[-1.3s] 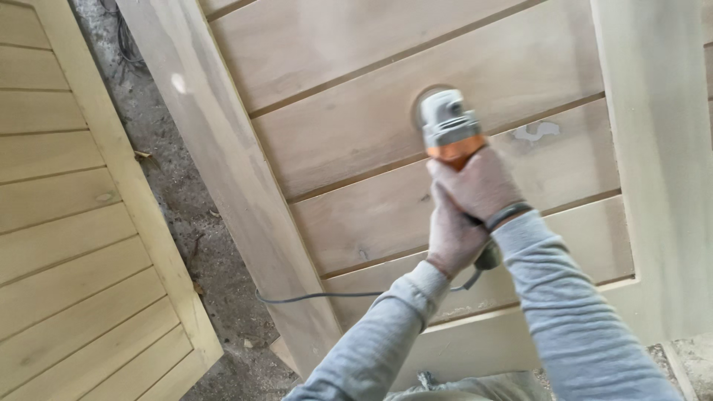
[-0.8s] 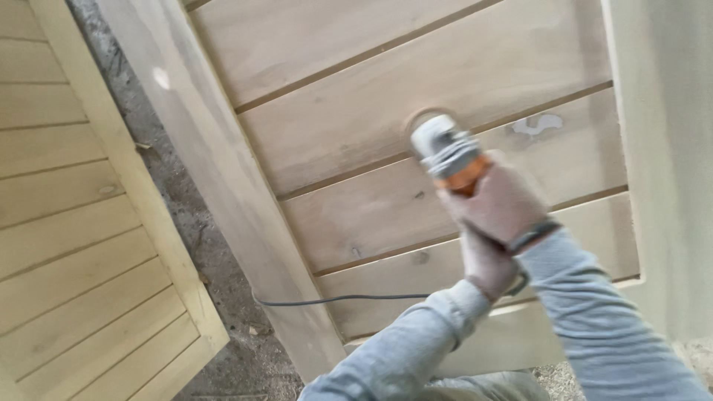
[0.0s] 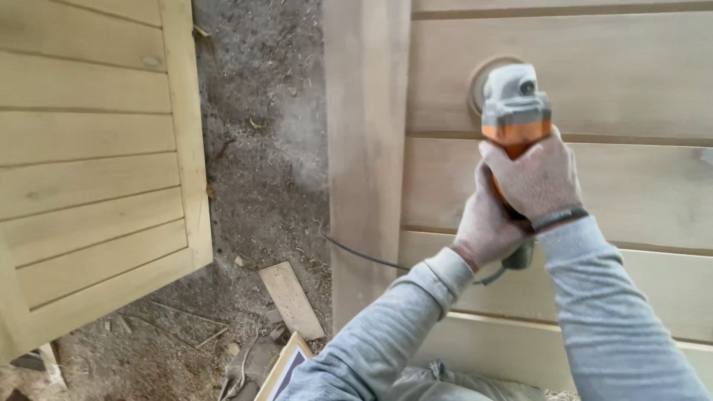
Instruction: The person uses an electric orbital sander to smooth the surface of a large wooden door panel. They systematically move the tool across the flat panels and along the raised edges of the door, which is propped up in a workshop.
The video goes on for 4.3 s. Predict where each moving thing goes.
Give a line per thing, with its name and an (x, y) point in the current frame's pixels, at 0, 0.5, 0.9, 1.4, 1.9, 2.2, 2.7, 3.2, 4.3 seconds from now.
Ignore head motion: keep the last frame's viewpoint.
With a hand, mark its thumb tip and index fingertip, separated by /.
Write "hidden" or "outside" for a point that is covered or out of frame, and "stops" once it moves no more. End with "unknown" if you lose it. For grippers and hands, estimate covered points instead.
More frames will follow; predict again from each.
orange and grey electric sander: (516, 126) (503, 51) (476, 144) (511, 176) (683, 186) outside outside (637, 189) (468, 176)
left hand: (545, 218)/(491, 154) (522, 159)/(470, 86) (499, 229)/(457, 173) (555, 258)/(510, 202) (708, 285)/(636, 204) outside/(695, 184) outside/(680, 203) (648, 289)/(590, 205) (487, 262)/(444, 194)
right hand: (488, 145)/(526, 137) (473, 72)/(500, 64) (445, 158)/(482, 144) (484, 193)/(527, 182) (638, 197)/(680, 189) (707, 178)/outside (696, 199)/outside (597, 201)/(620, 204) (437, 190)/(469, 181)

